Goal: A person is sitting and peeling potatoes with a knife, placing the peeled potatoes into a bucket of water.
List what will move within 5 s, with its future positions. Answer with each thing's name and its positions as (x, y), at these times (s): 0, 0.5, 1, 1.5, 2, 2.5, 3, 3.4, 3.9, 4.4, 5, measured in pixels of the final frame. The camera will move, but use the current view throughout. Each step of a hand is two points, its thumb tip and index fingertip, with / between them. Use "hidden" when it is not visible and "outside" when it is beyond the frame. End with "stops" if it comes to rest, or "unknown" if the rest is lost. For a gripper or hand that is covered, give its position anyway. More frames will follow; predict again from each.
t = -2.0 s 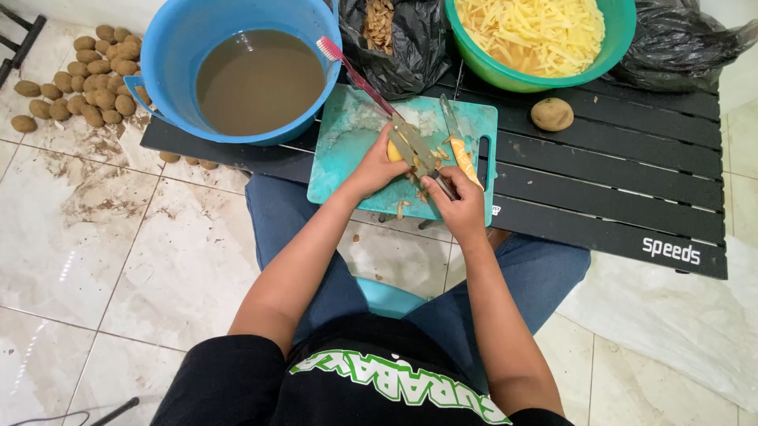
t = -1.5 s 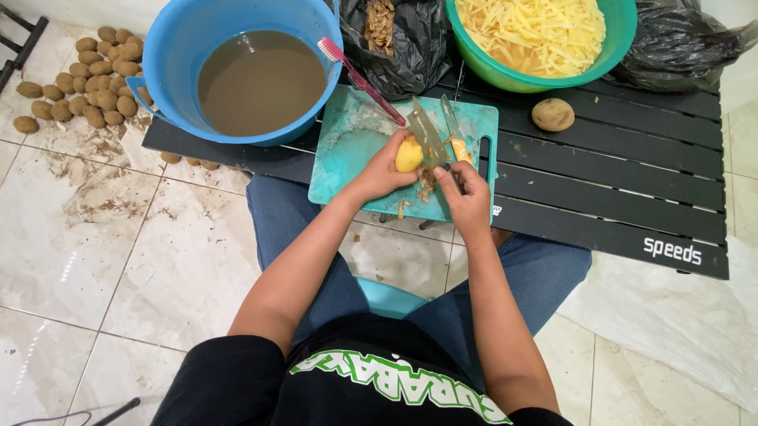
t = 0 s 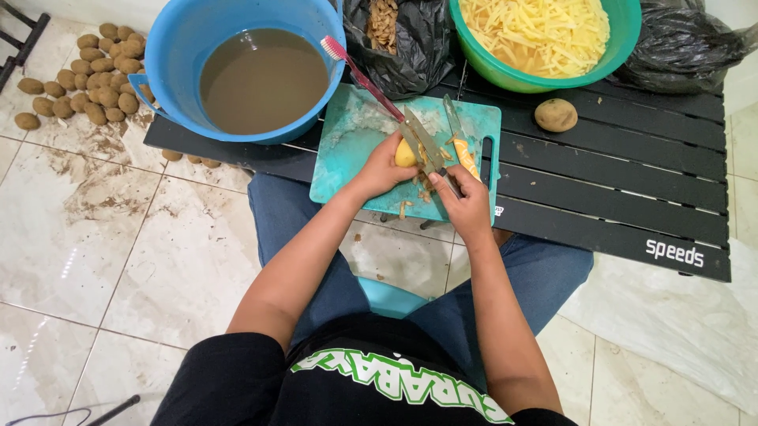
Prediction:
black-handled peeling knife: (430, 154) (451, 141) (429, 154) (449, 135) (423, 156) (426, 155) (445, 137) (425, 154) (426, 153) (429, 150) (454, 133)
left hand: (418, 172)/(419, 140) (422, 171)/(421, 127) (419, 166)/(411, 132) (421, 162)/(413, 129) (388, 125)/(416, 144) (392, 126)/(415, 135) (400, 130)/(424, 135) (387, 124)/(411, 131) (389, 128)/(410, 129) (391, 134)/(411, 129) (395, 127)/(418, 127)
right hand: (433, 174)/(441, 185) (453, 164)/(451, 178) (432, 172)/(440, 184) (451, 161)/(452, 177) (424, 175)/(438, 187) (426, 174)/(439, 189) (447, 159)/(451, 181) (428, 172)/(439, 187) (428, 170)/(440, 187) (431, 169)/(442, 187) (454, 157)/(455, 179)

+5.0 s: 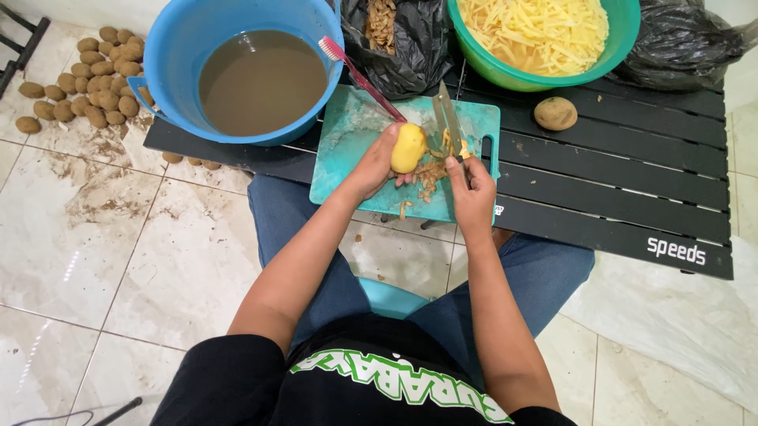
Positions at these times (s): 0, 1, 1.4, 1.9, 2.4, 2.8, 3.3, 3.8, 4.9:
partly peeled yellow potato: (409, 148) (403, 149) (416, 160) (398, 147) (411, 154) (393, 141) (393, 134) (397, 138) (405, 156)
black-handled peeling knife: (452, 134) (427, 153) (443, 138) (424, 155) (441, 138) (442, 145) (411, 168) (414, 163) (427, 148)
left hand: (393, 128)/(416, 127) (389, 127)/(409, 123) (409, 141)/(423, 136) (387, 127)/(405, 125) (399, 137)/(416, 133) (377, 118)/(402, 127) (382, 116)/(406, 131) (391, 112)/(411, 138) (402, 136)/(417, 129)
right hand: (453, 158)/(454, 180) (430, 171)/(440, 189) (447, 160)/(450, 182) (426, 173)/(439, 188) (445, 160)/(450, 181) (442, 167)/(452, 185) (412, 189)/(433, 195) (415, 182)/(434, 193) (432, 168)/(441, 188)

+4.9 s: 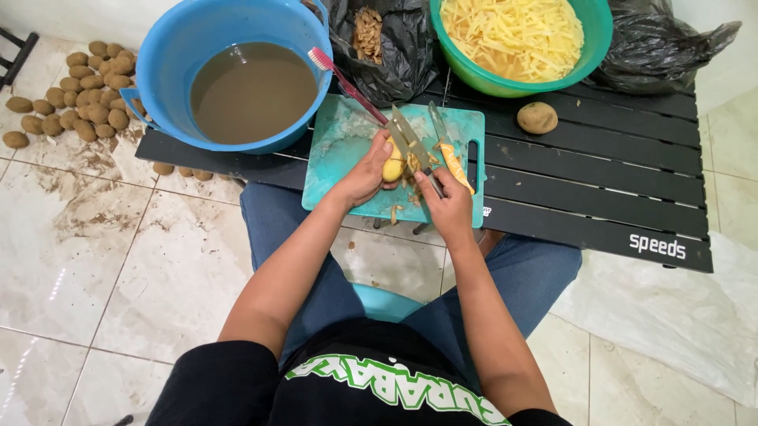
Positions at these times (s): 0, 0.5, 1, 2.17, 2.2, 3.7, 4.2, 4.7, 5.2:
partly peeled yellow potato: (394, 161) (392, 152) (385, 150) (385, 152) (384, 152) (385, 155) (382, 147) (383, 148) (388, 154)
black-handled peeling knife: (416, 153) (416, 150) (419, 152) (403, 169) stops
left hand: (391, 141)/(405, 135) (387, 136)/(397, 128) (377, 130)/(393, 135) (373, 130)/(393, 151) (374, 132)/(394, 152) (374, 136)/(387, 139) (367, 132)/(383, 133) (368, 133)/(384, 135) (377, 135)/(387, 136)
right hand: (421, 172)/(431, 191) (420, 175)/(429, 188) (426, 173)/(431, 186) (408, 185)/(417, 193) stops

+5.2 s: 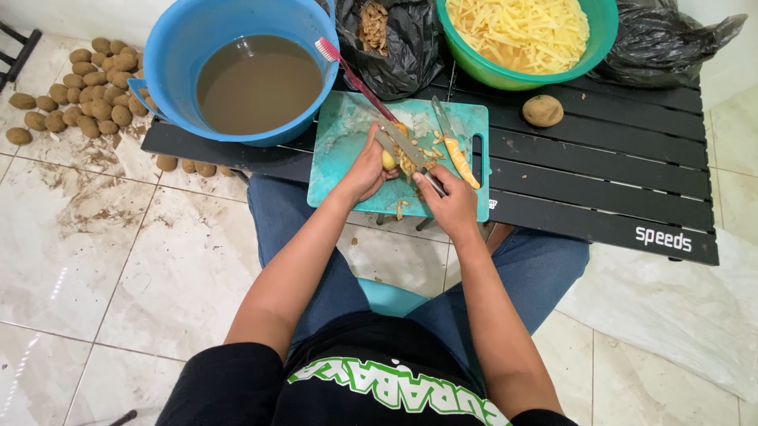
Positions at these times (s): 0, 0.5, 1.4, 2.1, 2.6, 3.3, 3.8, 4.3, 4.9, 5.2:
black-handled peeling knife: (412, 159) (427, 139) (407, 161) (411, 158) (425, 139) (407, 161) (405, 163) (408, 160) (422, 146) (413, 156)
left hand: (384, 127)/(394, 128) (392, 136)/(407, 134) (381, 126)/(399, 139) (387, 128)/(400, 146) (390, 134)/(409, 138) (378, 129)/(400, 147) (370, 121)/(400, 140) (373, 118)/(402, 141) (374, 124)/(396, 137) (377, 125)/(400, 146)
right hand: (418, 175)/(427, 188) (435, 159)/(435, 179) (411, 180)/(425, 190) (414, 173)/(429, 187) (434, 159)/(435, 179) (412, 178)/(426, 189) (408, 180)/(423, 190) (412, 176)/(427, 189) (426, 167)/(431, 181) (415, 176)/(427, 188)

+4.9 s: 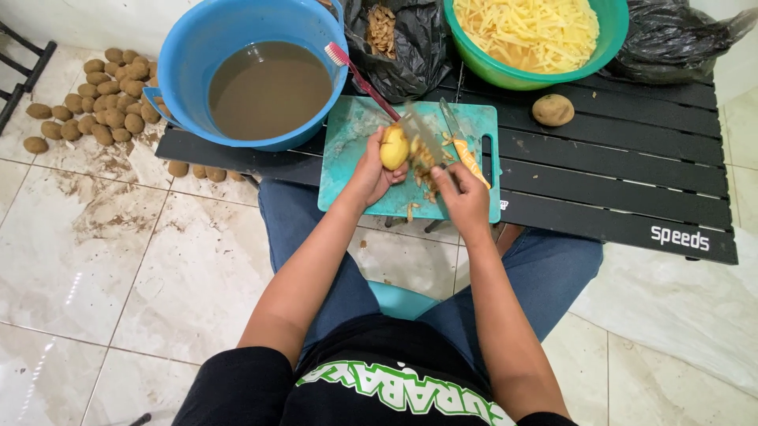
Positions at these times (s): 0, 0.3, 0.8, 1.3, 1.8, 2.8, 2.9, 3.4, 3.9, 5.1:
partly peeled yellow potato: (394, 147) (394, 150) (395, 148) (396, 151) (399, 151) (425, 173) (426, 175) (428, 178) (427, 175) (393, 145)
black-handled peeling knife: (431, 148) (423, 158) (420, 162) (422, 153) (446, 136) (449, 147) (450, 145) (450, 144) (453, 144) (409, 157)
left hand: (383, 128)/(405, 140) (386, 128)/(409, 149) (385, 127)/(404, 150) (387, 127)/(408, 148) (389, 130)/(411, 134) (443, 189)/(437, 134) (445, 194)/(439, 140) (444, 196)/(442, 147) (441, 192)/(437, 151) (375, 132)/(398, 140)
right hand: (436, 169)/(441, 183) (425, 178)/(437, 190) (424, 177)/(437, 190) (428, 174)/(439, 190) (451, 159)/(448, 180) (455, 179)/(458, 176) (454, 178)/(457, 175) (455, 177)/(459, 174) (456, 176)/(459, 173) (416, 176)/(424, 171)

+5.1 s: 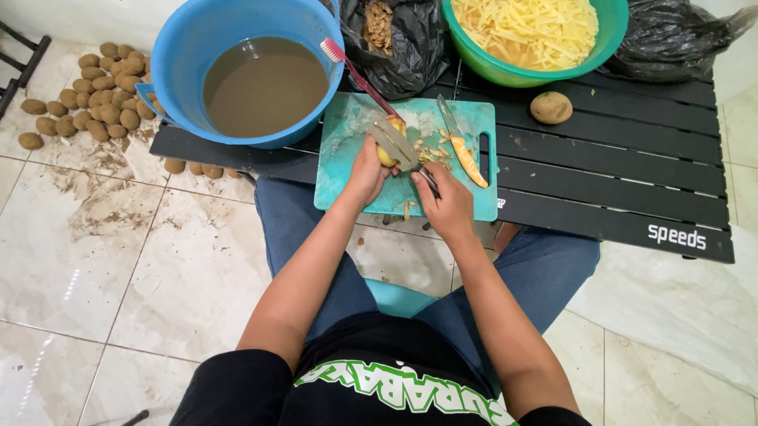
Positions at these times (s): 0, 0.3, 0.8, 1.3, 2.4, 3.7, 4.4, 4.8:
partly peeled yellow potato: (391, 142) (391, 142) (391, 140) (392, 142) (394, 148) (392, 151) (397, 150) (418, 167)
black-handled peeling knife: (406, 155) (405, 153) (406, 154) (408, 153) (412, 147) (414, 151) (445, 134) (432, 139)
left hand: (373, 129)/(396, 137) (372, 128)/(396, 141) (369, 126)/(392, 139) (374, 128)/(397, 140) (380, 130)/(391, 122) (379, 131)/(402, 145) (403, 147)/(401, 120) (431, 182)/(433, 141)
right hand: (413, 174)/(421, 169) (411, 174)/(420, 169) (411, 174)/(422, 170) (414, 172)/(422, 174) (419, 168)/(425, 176) (420, 171)/(427, 179) (445, 159)/(449, 170) (436, 166)/(448, 165)

